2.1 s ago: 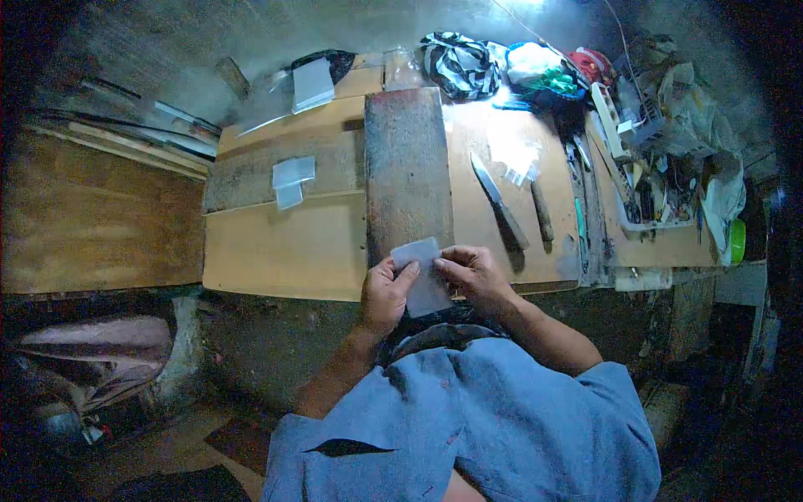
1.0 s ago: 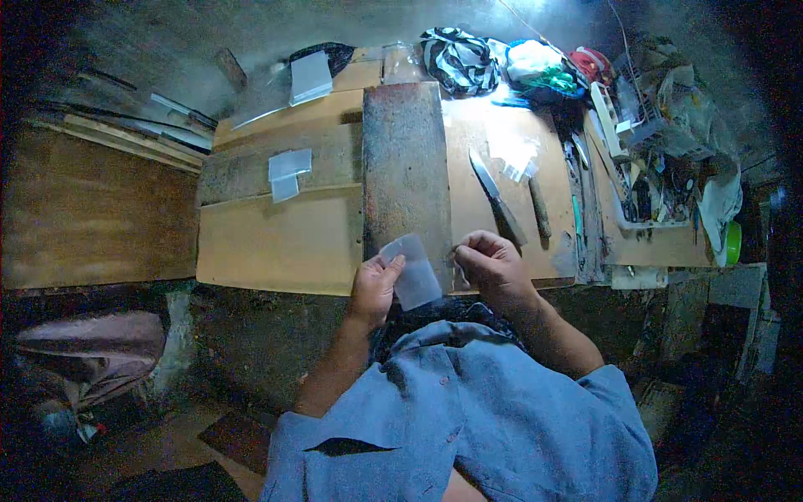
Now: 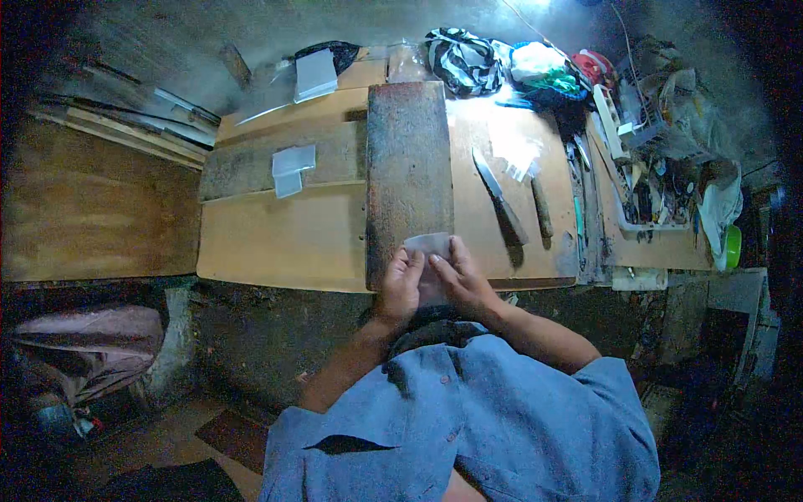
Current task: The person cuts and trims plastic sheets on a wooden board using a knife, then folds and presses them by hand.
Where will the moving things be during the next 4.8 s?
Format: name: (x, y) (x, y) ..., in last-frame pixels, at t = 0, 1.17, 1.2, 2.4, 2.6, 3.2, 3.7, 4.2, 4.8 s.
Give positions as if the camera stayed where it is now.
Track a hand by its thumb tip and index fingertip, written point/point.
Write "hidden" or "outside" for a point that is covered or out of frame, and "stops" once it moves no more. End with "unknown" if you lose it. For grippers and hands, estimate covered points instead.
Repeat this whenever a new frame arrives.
stack of translucent plastic sleeves: (429, 261) (434, 267) (434, 267) (454, 197) (456, 200) (448, 204) (425, 214) (430, 223) (441, 254)
left hand: (419, 250)/(430, 248) (423, 268)/(421, 259) (423, 268)/(422, 258) (414, 249)/(384, 208) (413, 250)/(383, 207) (399, 250)/(374, 205) (396, 249)/(369, 209) (402, 246)/(378, 208) (421, 256)/(417, 250)
right hand: (435, 258)/(438, 251) (449, 266)/(451, 250) (448, 268)/(450, 250) (472, 209)/(475, 204) (473, 204)/(477, 202) (467, 214)/(469, 207) (445, 212)/(446, 208) (449, 225)/(450, 229) (464, 251)/(466, 243)

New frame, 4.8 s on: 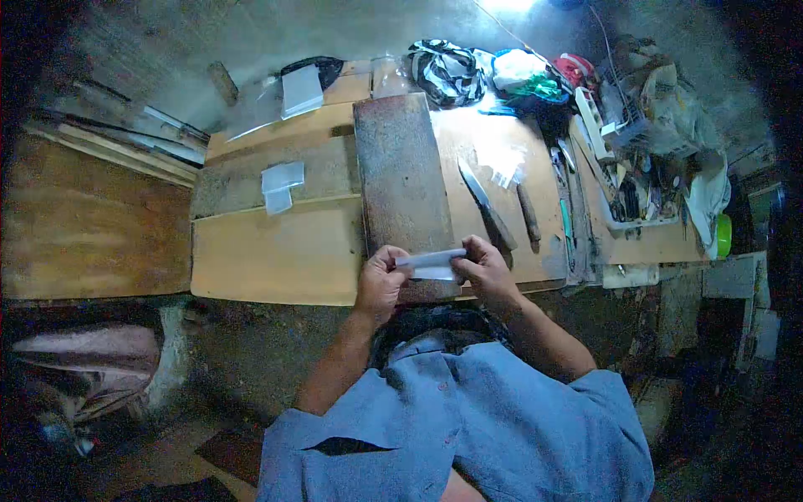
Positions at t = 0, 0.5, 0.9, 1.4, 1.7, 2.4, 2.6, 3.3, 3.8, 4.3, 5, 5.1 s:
stack of translucent plastic sleeves: (430, 264) (428, 280) (421, 259) (417, 265) (412, 271) (426, 286) (423, 287) (422, 286) (420, 291) (415, 262) (413, 241) (414, 241)
left hand: (411, 266)/(407, 260) (418, 283)/(424, 273) (411, 249)/(411, 242) (419, 252)/(441, 245) (411, 254)/(433, 244) (427, 276)/(443, 263) (419, 281)/(439, 265) (419, 274)/(436, 264) (417, 273)/(434, 261) (407, 245)/(419, 242) (416, 282)/(414, 257) (418, 278)/(414, 254)
right hand: (453, 259)/(455, 251) (444, 275)/(443, 264) (437, 259)/(435, 262) (427, 274)/(424, 272) (444, 265)/(455, 239) (438, 267)/(432, 229) (440, 290)/(419, 237) (427, 292)/(424, 233) (427, 261)/(428, 262) (421, 228)/(425, 229) (417, 208)/(423, 206) (417, 209)/(423, 207)

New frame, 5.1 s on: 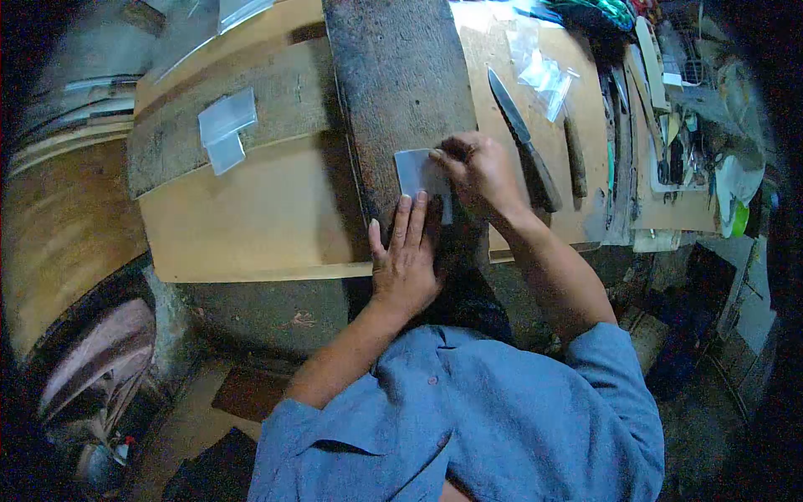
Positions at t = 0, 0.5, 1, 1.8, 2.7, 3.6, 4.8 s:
wooden-handled pointed tool: (573, 157) (573, 157) (575, 149) (550, 196) (428, 176) (427, 175) (511, 244)
left hand: (438, 253)/(432, 219) (451, 257)/(435, 207) (460, 259)/(437, 203) (458, 258)/(438, 202) (445, 248)/(433, 208) (446, 250)/(432, 208) (459, 263)/(432, 203)
right hand: (437, 154)/(443, 148) (444, 152)/(449, 141) (584, 150)/(599, 145) (550, 205)/(553, 184) (440, 216)/(436, 179) (441, 215)/(436, 178) (447, 192)/(439, 180)

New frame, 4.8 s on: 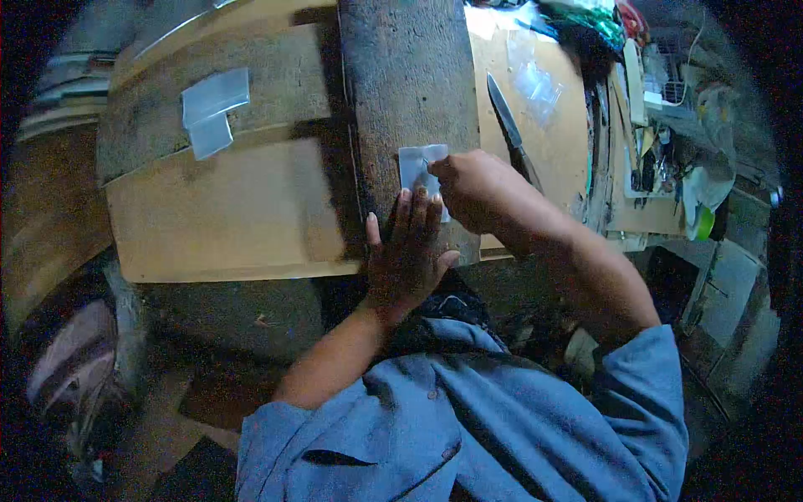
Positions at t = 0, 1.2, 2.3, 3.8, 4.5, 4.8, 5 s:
stack of translucent plastic sleeves: (423, 179) (423, 180) (426, 222) (500, 342) (349, 288) (274, 231) (223, 163)
wooden-handled pointed tool: (508, 241) (499, 212) (478, 271) (556, 392) (431, 315) (359, 264) (240, 128)
left hand: (455, 260)/(435, 199) (453, 261)/(433, 205) (443, 237)/(443, 223) (497, 382)/(525, 378) (363, 315)/(363, 298) (255, 278)/(244, 251) (233, 278)/(228, 254)
right hand: (452, 189)/(442, 176) (443, 184)/(439, 175) (482, 284)/(475, 250) (538, 400)/(538, 384) (377, 305)/(369, 269) (281, 221)/(273, 192) (210, 147)/(217, 122)

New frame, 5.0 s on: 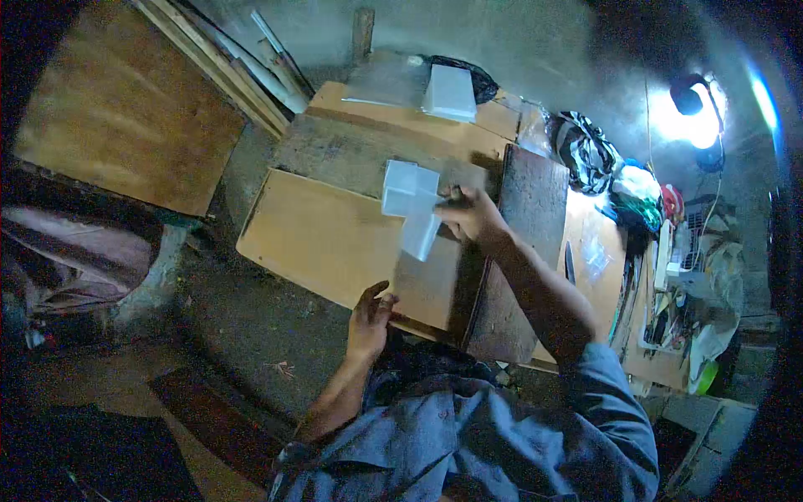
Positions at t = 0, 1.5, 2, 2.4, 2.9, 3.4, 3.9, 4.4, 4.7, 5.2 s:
stack of translucent plastic sleeves: (422, 227) (415, 174) stops
wooden-handled pointed tool: (457, 216) (603, 314) hidden hidden hidden hidden hidden (595, 325) stops
clear plastic sheet: hidden hidden hidden hidden hidden hidden hidden hidden (578, 239) (611, 291)
left hand: (391, 298)/(387, 283) (478, 343)/(473, 324) (479, 346)/(473, 329) (474, 347)/(465, 330) (483, 345)/(476, 328) (474, 347)/(466, 331) (468, 348)/(459, 332) (462, 353)/(454, 336) (466, 357)/(458, 340) (512, 352)/(507, 333)
right hand: (436, 215)/(441, 203) (595, 305)/(604, 293) (600, 283)/(604, 281) (598, 268)/(603, 270) (611, 269)/(608, 269) (599, 238)/(608, 230) (589, 228)/(595, 225) (586, 229)/(590, 226) (589, 232)/(591, 230) (620, 282)/(621, 271)

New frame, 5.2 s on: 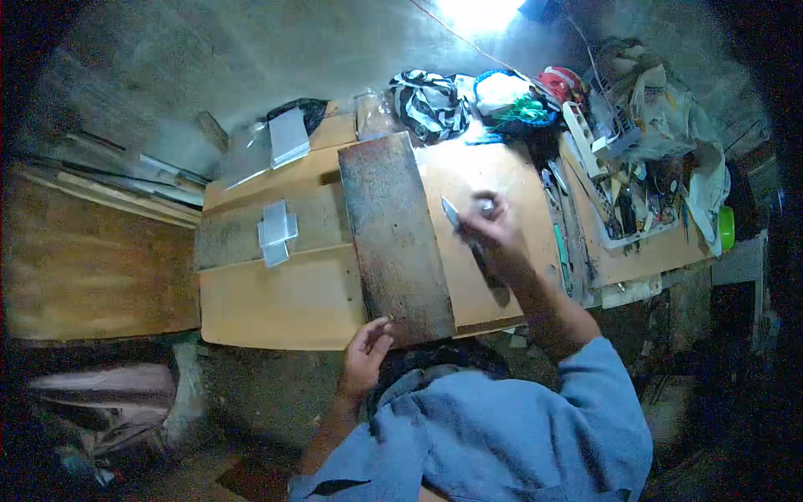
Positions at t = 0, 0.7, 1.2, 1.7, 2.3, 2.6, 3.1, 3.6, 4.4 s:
clear plastic sheet: (467, 226) (416, 337) (422, 341) (422, 349) (406, 343) (399, 344) (388, 357) (394, 343) (391, 340)
left hand: (388, 336)/(385, 319) (396, 336)/(399, 336) (400, 338)/(403, 345) (401, 343)/(407, 351) (368, 344)/(382, 356) (377, 362)/(376, 358) (365, 367)/(363, 359) (362, 346)/(371, 350) (359, 344)/(364, 347)
right hand: (466, 212)/(474, 197) (435, 331)/(430, 328) (442, 333)/(440, 336) (439, 342)/(436, 344) (438, 342)/(438, 346) (427, 342)/(427, 344) (413, 345)/(410, 318) (416, 340)/(416, 324) (419, 335)/(421, 328)

